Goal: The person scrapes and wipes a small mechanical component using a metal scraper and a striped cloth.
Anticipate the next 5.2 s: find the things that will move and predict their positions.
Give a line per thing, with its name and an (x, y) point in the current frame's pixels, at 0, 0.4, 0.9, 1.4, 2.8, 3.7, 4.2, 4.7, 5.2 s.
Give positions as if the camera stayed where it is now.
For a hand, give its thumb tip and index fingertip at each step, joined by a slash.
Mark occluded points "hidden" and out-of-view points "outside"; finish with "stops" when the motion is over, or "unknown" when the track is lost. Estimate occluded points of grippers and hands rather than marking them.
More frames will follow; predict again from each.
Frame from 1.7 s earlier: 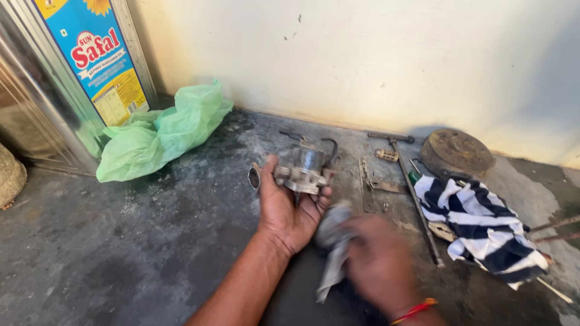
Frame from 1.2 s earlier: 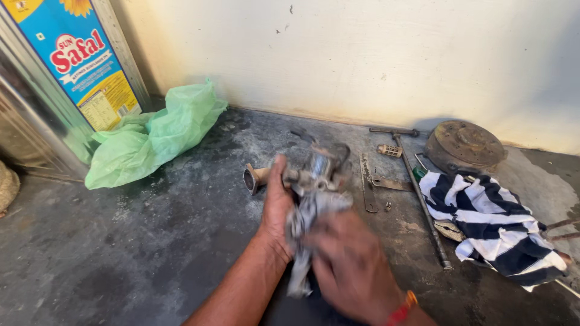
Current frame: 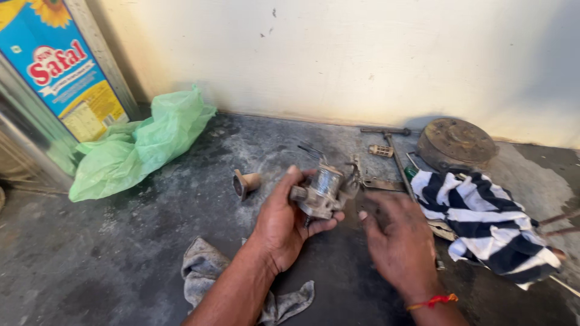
small metal solenoid valve component with wire connector: (322, 191) (328, 198) (335, 213) (331, 208) (337, 199) (335, 207) (335, 207) (337, 204) (339, 204)
flat metal scraper blade: (359, 175) (345, 184) (349, 197) (353, 194) (408, 208) (392, 207) (393, 210) (413, 202) (416, 208)
left hand: (288, 167)/(318, 175) (323, 188)/(324, 185) (341, 205)/(329, 197) (333, 236)/(316, 181) (338, 220)/(319, 191) (347, 237)/(323, 200) (348, 235)/(324, 200) stops
right hand: (358, 219)/(360, 202) (360, 229)/(363, 220) (368, 228)/(380, 225) (371, 231)/(384, 226) (369, 211)/(370, 199) (350, 200)/(352, 191) (352, 202)/(354, 194) (362, 198)/(363, 191) (373, 198)/(375, 191)

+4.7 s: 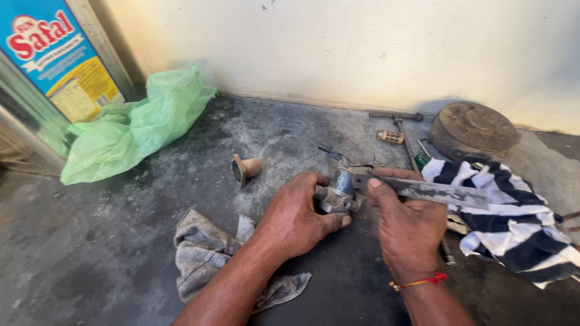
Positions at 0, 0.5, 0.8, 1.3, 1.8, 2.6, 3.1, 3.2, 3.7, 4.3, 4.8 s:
flat metal scraper blade: (421, 190) (427, 197) (401, 204) (388, 208) (405, 200) (394, 199) (392, 199) (387, 200) (377, 216) (374, 219) (378, 215)
left hand: (348, 224)/(325, 191) (349, 222)/(326, 189) (350, 222)/(326, 188) (343, 220)/(326, 186) (347, 221)/(327, 186) (347, 219)/(329, 187) (346, 218)/(329, 190) (346, 217)/(330, 191) (340, 215)/(328, 185) (338, 216)/(326, 185) (341, 220)/(329, 185)
right hand: (367, 186)/(368, 178) (378, 186)/(381, 178) (353, 196)/(354, 189) (349, 193)/(352, 188) (356, 190)/(358, 185) (350, 188)/(352, 184) (357, 185)/(350, 179) (357, 185)/(351, 176) (348, 197)/(346, 189) (344, 199)/(347, 189) (349, 195)/(350, 184)

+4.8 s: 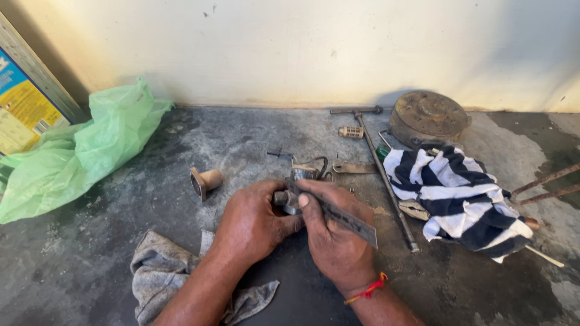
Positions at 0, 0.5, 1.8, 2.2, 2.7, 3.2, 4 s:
flat metal scraper blade: (333, 212) (344, 206) (356, 218) (357, 216) (357, 207) (346, 212) (341, 216)
left hand: (303, 220)/(290, 187) (309, 219)/(291, 187) (301, 219)/(288, 195) (299, 220)/(288, 198) (297, 220)/(285, 196) (300, 220)/(289, 190) (296, 218)/(283, 194)
right hand: (304, 196)/(305, 184) (314, 195)/(312, 185) (318, 200)/(317, 190) (319, 198)/(316, 189) (317, 194)/(314, 185) (313, 196)/(311, 185) (309, 198)/(307, 187)

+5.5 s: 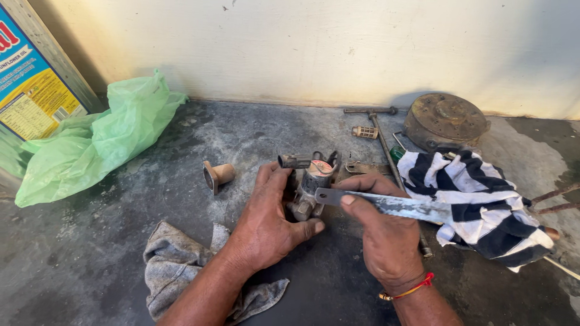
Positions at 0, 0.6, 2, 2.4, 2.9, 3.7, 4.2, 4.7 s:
flat metal scraper blade: (384, 205) (373, 213) (364, 210) (368, 205) (365, 203) (361, 206) (356, 206) (392, 192)
left hand: (327, 225)/(295, 164) (322, 220)/(304, 168) (317, 213)/(305, 166) (319, 213)/(309, 168) (318, 216)/(311, 164) (315, 217)/(314, 156) (313, 215)/(314, 153) (311, 220)/(309, 154)
right hand: (347, 197)/(343, 187) (332, 205)/(333, 193) (324, 199)/(322, 190) (324, 197)/(323, 188) (325, 201)/(324, 193) (322, 203)/(322, 193) (319, 206)/(317, 197) (343, 192)/(339, 183)

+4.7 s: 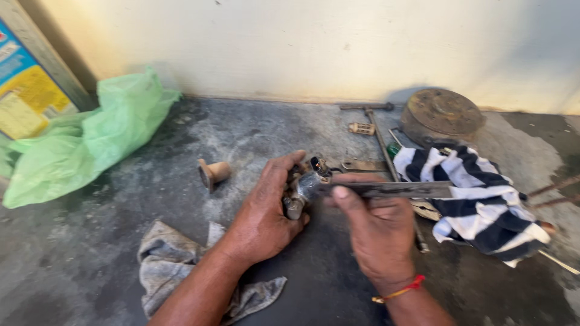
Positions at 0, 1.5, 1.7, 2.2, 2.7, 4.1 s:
small metal solenoid valve component with wire connector: (306, 187) (308, 180) (307, 179) (310, 181) (303, 191) (294, 190)
flat metal scraper blade: (384, 190) (364, 198) (369, 196) (366, 201) (380, 193) (349, 201)
left hand: (304, 220)/(300, 154) (290, 173)/(301, 167) (291, 174)/(301, 166) (292, 172)/(303, 167) (288, 169)/(302, 175) (266, 159)/(288, 175)
right hand: (336, 192)/(331, 183) (324, 192)/(323, 179) (332, 188)/(332, 178) (325, 190)/(325, 179) (342, 188)/(343, 177) (309, 192)/(309, 180)

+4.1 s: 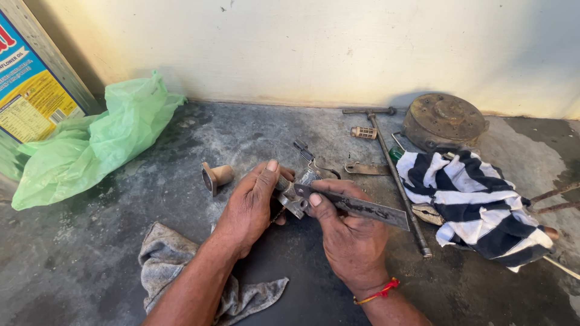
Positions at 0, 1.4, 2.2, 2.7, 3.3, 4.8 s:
small metal solenoid valve component with wire connector: (297, 193) (295, 206) (293, 207) (294, 210) (294, 211) (299, 211)
flat metal scraper blade: (352, 205) (344, 208) (350, 217) (342, 211) (345, 215) (349, 214)
left hand: (270, 162)/(292, 178) (276, 161)/(294, 185) (277, 163)/(298, 183) (277, 164)/(296, 186) (277, 165)/(295, 188) (283, 169)/(299, 189)
right hand: (313, 195)/(312, 184) (305, 204)/(304, 192) (303, 204)/(303, 193) (303, 203)/(303, 191) (307, 206)/(305, 196) (311, 204)/(310, 195)

